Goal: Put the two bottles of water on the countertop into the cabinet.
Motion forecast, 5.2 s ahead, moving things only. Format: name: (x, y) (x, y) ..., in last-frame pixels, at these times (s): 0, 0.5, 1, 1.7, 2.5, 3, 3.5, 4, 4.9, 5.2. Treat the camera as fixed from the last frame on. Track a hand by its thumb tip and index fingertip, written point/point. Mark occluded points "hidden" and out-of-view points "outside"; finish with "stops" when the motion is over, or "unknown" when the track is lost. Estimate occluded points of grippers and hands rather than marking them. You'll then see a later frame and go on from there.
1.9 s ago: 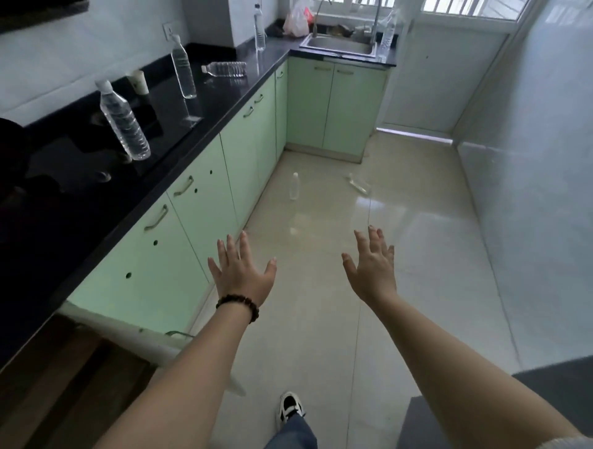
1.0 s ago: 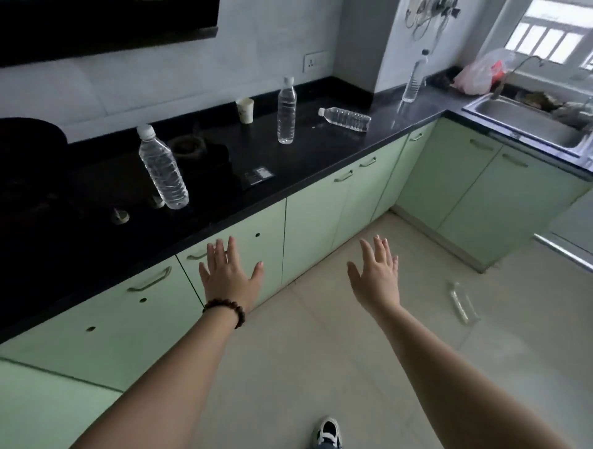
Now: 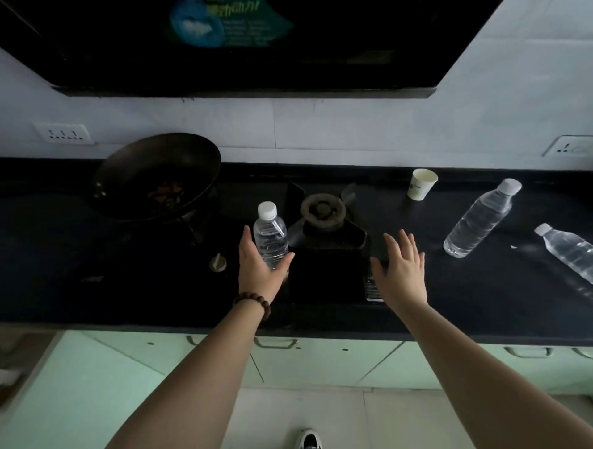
clear water bottle, white cap: (271, 238) (298, 234) (406, 212) (416, 231) outside hidden hidden outside outside outside
clear water bottle, white cap: (479, 220) (479, 220) (479, 220) (486, 217) (338, 359) outside outside outside outside outside
left hand: (293, 254)/(249, 227) (321, 236)/(293, 219) (432, 219)/(406, 200) (444, 230)/(411, 216) (316, 444)/outside unknown
right hand: (374, 256)/(388, 232) (383, 238)/(393, 215) (471, 229)/(527, 206) (474, 221)/(488, 207) (339, 390)/(328, 337) outside outside outside outside outside/(2, 347)

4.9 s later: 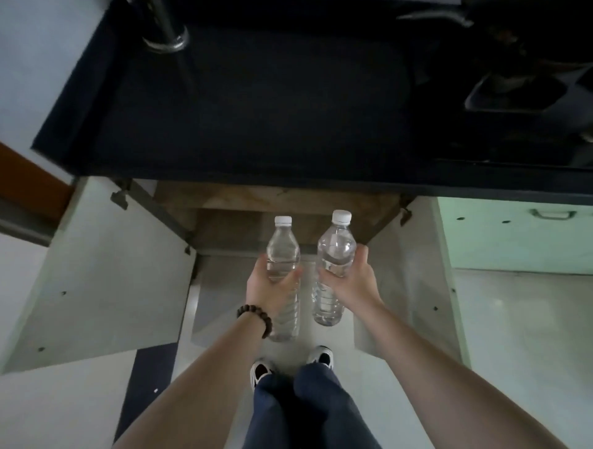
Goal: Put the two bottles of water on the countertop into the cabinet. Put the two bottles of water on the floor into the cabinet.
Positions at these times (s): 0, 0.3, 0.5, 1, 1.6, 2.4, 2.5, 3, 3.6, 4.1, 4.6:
clear water bottle, white cap: (283, 278) (288, 242) (293, 226) (297, 192) (291, 198) (292, 205) (292, 205) hidden hidden hidden hidden
clear water bottle, white cap: (334, 268) (330, 238) (325, 225) (319, 193) (321, 198) (320, 206) (320, 206) hidden hidden hidden hidden
left hand: (304, 268)/(286, 259) (302, 242)/(296, 239) (305, 226)/(294, 215) (304, 188)/(297, 181) (298, 198)/(286, 188) (348, 268)/(329, 234) (378, 282)/(361, 244) outside/(574, 378) outside outside outside
right hand: (319, 268)/(343, 253) (321, 233)/(337, 216) (319, 217)/(330, 210) (320, 183)/(325, 177) (317, 196)/(319, 193) (378, 280)/(398, 265) (402, 299)/(423, 285) outside outside outside outside

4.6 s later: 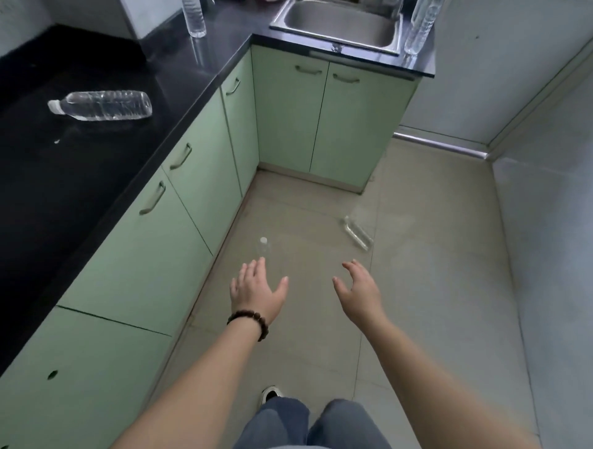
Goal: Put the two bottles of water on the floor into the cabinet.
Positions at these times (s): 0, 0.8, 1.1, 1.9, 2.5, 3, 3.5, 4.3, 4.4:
clear water bottle, white cap: (264, 252) (264, 252) (264, 252) (290, 230) (315, 219) (312, 215) (308, 145) (277, 239) (278, 277)
clear water bottle, white cap: (357, 233) (357, 233) (357, 233) (357, 233) (354, 229) (349, 213) (354, 124) (305, 158) (297, 183)
left hand: (283, 274)/(258, 254) (282, 221)/(259, 223) (274, 234)/(252, 237) (297, 227)/(288, 223) (324, 220)/(318, 214) (321, 212)/(313, 207) (324, 138)/(309, 138) (291, 211)/(275, 229) (290, 245)/(276, 269)
right hand: (335, 277)/(344, 261) (315, 198)/(316, 188) (299, 215)/(298, 204) (320, 222)/(324, 213) (350, 232)/(359, 223) (347, 218)/(353, 209) (348, 130)/(357, 119) (306, 171)/(294, 150) (300, 196)/(285, 175)

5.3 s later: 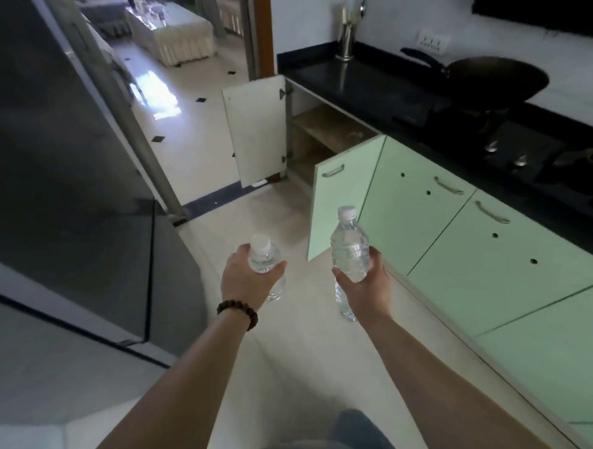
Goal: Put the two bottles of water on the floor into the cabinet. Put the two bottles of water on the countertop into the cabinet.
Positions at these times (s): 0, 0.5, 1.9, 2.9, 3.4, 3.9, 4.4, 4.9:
clear water bottle, white cap: (266, 268) (243, 187) (279, 107) (319, 133) (313, 126) (321, 125) (320, 122) (306, 100)
clear water bottle, white cap: (350, 262) (289, 173) (292, 110) (323, 134) (321, 129) (326, 128) (326, 124) (313, 105)
left hand: (287, 260)/(262, 250) (255, 179)/(237, 174) (285, 105)/(284, 103) (330, 121)/(324, 122) (312, 127)/(316, 116) (317, 138)/(326, 122) (318, 131)/(322, 119) (300, 107)/(304, 99)
right hand: (334, 269)/(358, 251) (278, 182)/(297, 170) (287, 116)/(301, 114) (324, 125)/(327, 132) (317, 124)/(329, 122) (317, 133)/(328, 124) (320, 128)/(331, 123) (301, 98)/(314, 102)

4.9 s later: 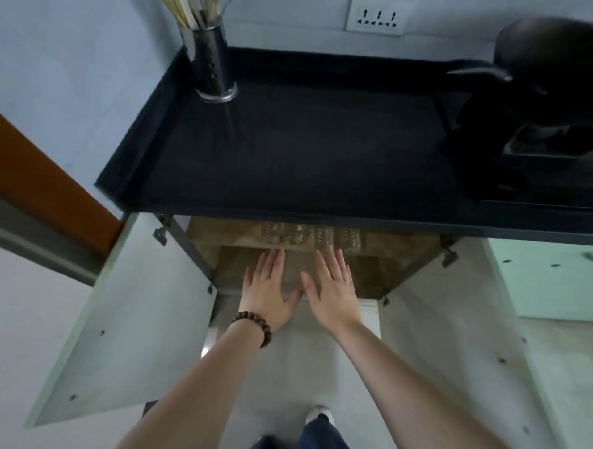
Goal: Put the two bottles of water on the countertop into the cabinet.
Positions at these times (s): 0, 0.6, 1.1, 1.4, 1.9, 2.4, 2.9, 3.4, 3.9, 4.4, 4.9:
left hand: (303, 280)/(279, 245) (492, 398)/(469, 319) outside outside outside outside outside outside outside outside outside
right hand: (305, 272)/(318, 247) (556, 432)/outside outside outside outside outside outside outside outside outside outside

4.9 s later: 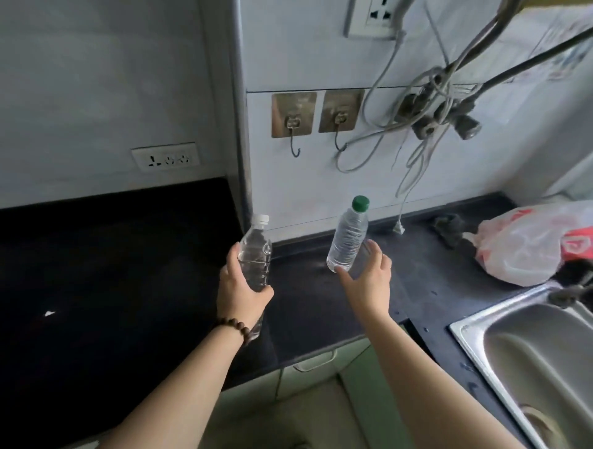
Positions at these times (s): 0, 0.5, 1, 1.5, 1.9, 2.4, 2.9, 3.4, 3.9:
clear water bottle, white cap: (253, 275) (257, 280) (173, 333) outside hidden hidden hidden hidden hidden
clear water bottle, green cap: (348, 236) (353, 233) (304, 269) outside hidden hidden hidden hidden hidden
left hand: (271, 288)/(242, 245) (283, 287)/(245, 251) (208, 332)/(143, 308) outside unknown
right hand: (337, 266)/(369, 239) (339, 240)/(365, 220) (291, 280)/(308, 251) outside unknown

